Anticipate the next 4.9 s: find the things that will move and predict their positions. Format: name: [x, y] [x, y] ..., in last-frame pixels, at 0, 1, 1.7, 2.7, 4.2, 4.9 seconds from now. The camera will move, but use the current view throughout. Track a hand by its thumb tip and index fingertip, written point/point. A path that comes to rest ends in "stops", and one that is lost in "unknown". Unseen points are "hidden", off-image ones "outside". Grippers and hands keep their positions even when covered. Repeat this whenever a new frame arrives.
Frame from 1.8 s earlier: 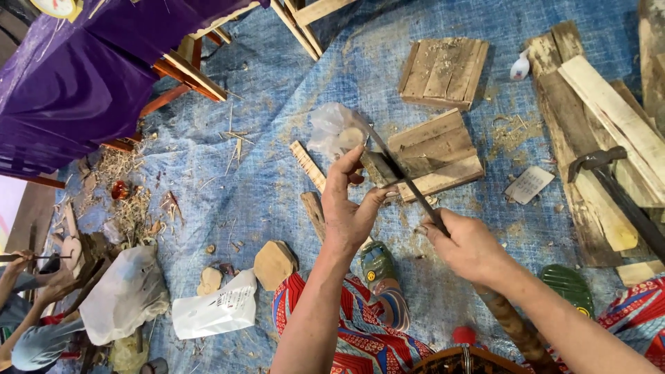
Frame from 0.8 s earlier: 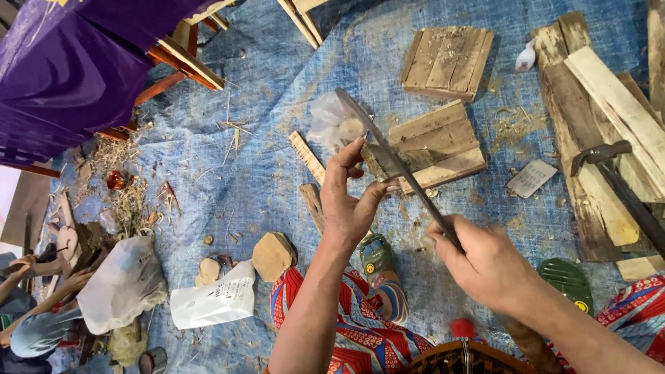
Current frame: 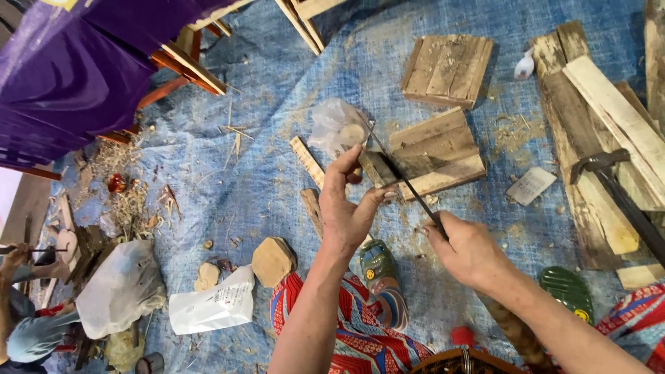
long-handled curved machete: [439, 225] [437, 226] [439, 227] [436, 226] [453, 223] [433, 221]
left hand: [389, 184]/[355, 143] [389, 186]/[354, 147] [387, 186]/[353, 146] [388, 188]/[351, 146] [362, 190]/[337, 144] [355, 196]/[319, 157]
right hand: [431, 231]/[429, 234] [429, 232]/[425, 232] [431, 232]/[424, 236] [425, 231]/[428, 232] [441, 228]/[445, 235] [421, 225]/[426, 225]

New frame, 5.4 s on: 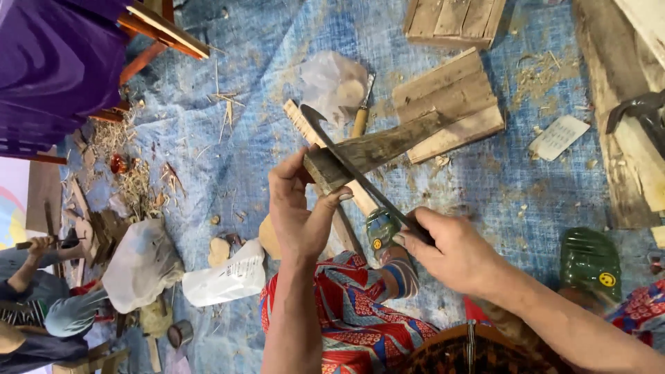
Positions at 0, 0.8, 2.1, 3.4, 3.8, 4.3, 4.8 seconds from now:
long-handled curved machete: [420, 232] [435, 216] [451, 201] [418, 237] [431, 226] [417, 227] [433, 205]
left hand: [353, 194]/[302, 149] [360, 191]/[310, 147] [334, 176]/[294, 138] [251, 151]/[284, 134] [254, 153]/[284, 139] [256, 147]/[288, 138] [252, 140]/[288, 127]
right hand: [402, 238]/[406, 237] [419, 221]/[427, 232] [436, 208]/[438, 204] [395, 257]/[393, 237] [412, 232]/[409, 217] [400, 245]/[396, 228] [414, 214]/[415, 206]

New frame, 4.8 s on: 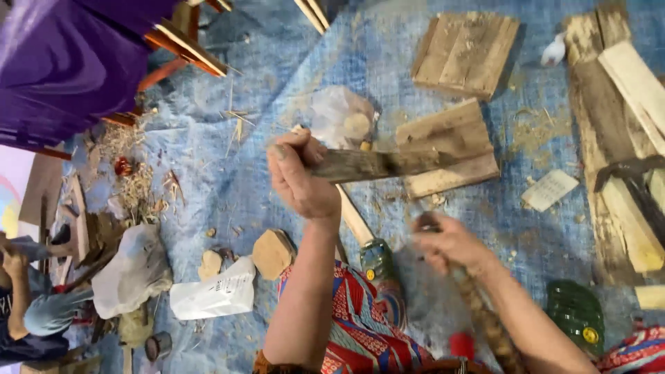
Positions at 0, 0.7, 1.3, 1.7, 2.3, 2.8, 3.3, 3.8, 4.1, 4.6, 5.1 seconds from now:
long weathered wooden plank: [374, 164] [333, 161] [344, 167] [352, 165] [366, 169] [367, 161] [405, 162] [455, 168] [439, 172] [339, 192] [358, 189]
long-handled curved machete: [432, 231] [423, 225] [455, 224] [425, 236] [458, 227] [504, 224] [495, 255] [495, 255] [495, 255] [505, 246] [503, 236]
left hand: [274, 151]/[307, 142] [303, 138]/[318, 129] [289, 139]/[298, 123] [272, 146]/[302, 131] [262, 151]/[291, 138] [338, 125]/[310, 114] [305, 134]/[305, 114] [402, 172]/[400, 186] [385, 177]/[395, 181] [245, 156]/[257, 136] [309, 152]/[308, 133]
right hand: [414, 236]/[416, 229] [412, 239]/[407, 230] [439, 231]/[434, 222] [401, 252]/[404, 237] [435, 234]/[440, 231] [485, 230]/[505, 226] [538, 197]/[540, 188] [660, 213]/[616, 175] [642, 219]/[596, 183] [497, 239]/[513, 221] [490, 237]/[493, 224]

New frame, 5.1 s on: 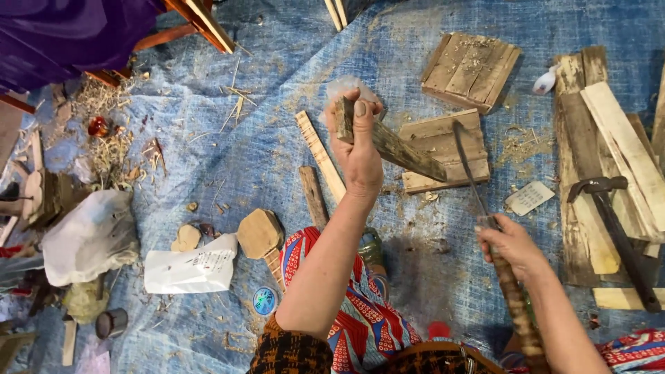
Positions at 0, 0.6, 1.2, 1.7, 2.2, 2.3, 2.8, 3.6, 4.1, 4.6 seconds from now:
long weathered wooden plank: [397, 149] [394, 150] [398, 161] [398, 156] [398, 163] [401, 164] [401, 158] [401, 159] stops
long-handled curved machete: [492, 229] [442, 237] [443, 240] [424, 249] [444, 240] [442, 242] [438, 246] [444, 249] [442, 249] [440, 244]
left hand: [361, 105]/[360, 89] [336, 119]/[352, 123] [323, 136]/[338, 140] [326, 137]/[342, 140] [324, 137]/[340, 142] [331, 142]/[347, 145] [333, 132]/[357, 126] [339, 135]/[356, 138] [345, 135]/[359, 137] [350, 136]/[362, 136]
right hand: [477, 230]/[479, 221] [418, 250]/[426, 250] [418, 248]/[426, 250] [402, 267]/[409, 258] [423, 253]/[429, 251] [419, 255]/[429, 253] [415, 261]/[423, 258] [420, 266]/[428, 260] [420, 267]/[427, 262] [416, 258]/[425, 255]

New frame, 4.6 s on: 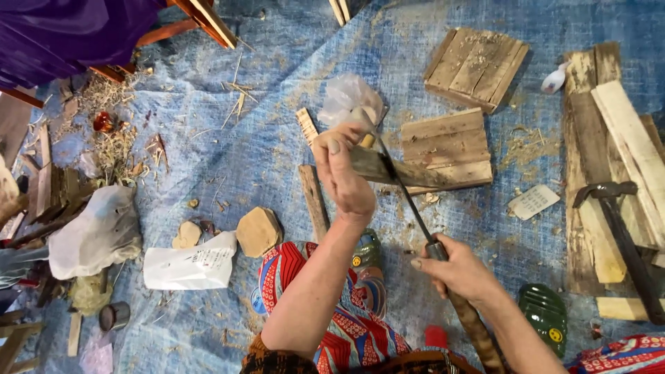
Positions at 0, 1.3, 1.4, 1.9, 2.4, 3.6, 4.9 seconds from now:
long-handled curved machete: [437, 251] [438, 250] [437, 250] [454, 241] [446, 243] [446, 243] [446, 249]
left hand: [335, 145]/[348, 145] [329, 144]/[354, 150] [334, 142]/[355, 159] [336, 142]/[359, 138] [334, 139]/[351, 149] [339, 143]/[353, 150] [326, 135]/[344, 140]
right hand: [414, 264]/[423, 261] [418, 263]/[426, 257] [417, 260]/[425, 257] [431, 246]/[442, 252] [427, 253]/[435, 250] [426, 252]/[435, 250] [424, 259]/[434, 257]

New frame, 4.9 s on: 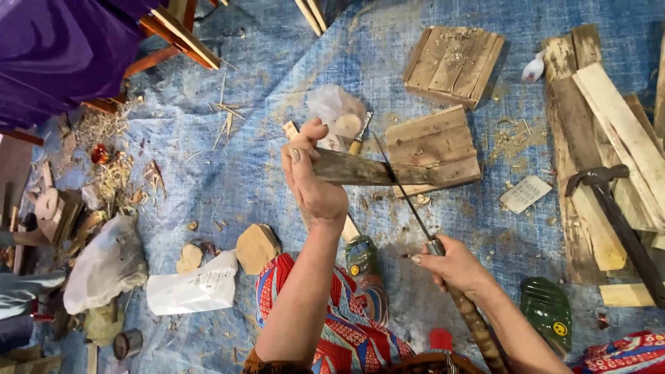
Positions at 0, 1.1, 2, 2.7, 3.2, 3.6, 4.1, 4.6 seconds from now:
long-handled curved machete: [435, 247] [433, 238] [428, 240] [438, 237] [426, 252] [419, 258] [423, 260] [420, 254]
left hand: [296, 154]/[313, 157] [287, 155]/[307, 158] [287, 150]/[307, 160] [285, 156]/[308, 166] [294, 153]/[316, 164] [300, 159]/[317, 159] [300, 158]/[291, 123] [300, 161]/[289, 124]
right hand: [415, 260]/[425, 257] [412, 252]/[420, 250] [410, 253]/[416, 249] [420, 248]/[430, 251] [408, 272]/[412, 262] [399, 278]/[407, 266] [403, 281]/[411, 268] [401, 271]/[408, 264]

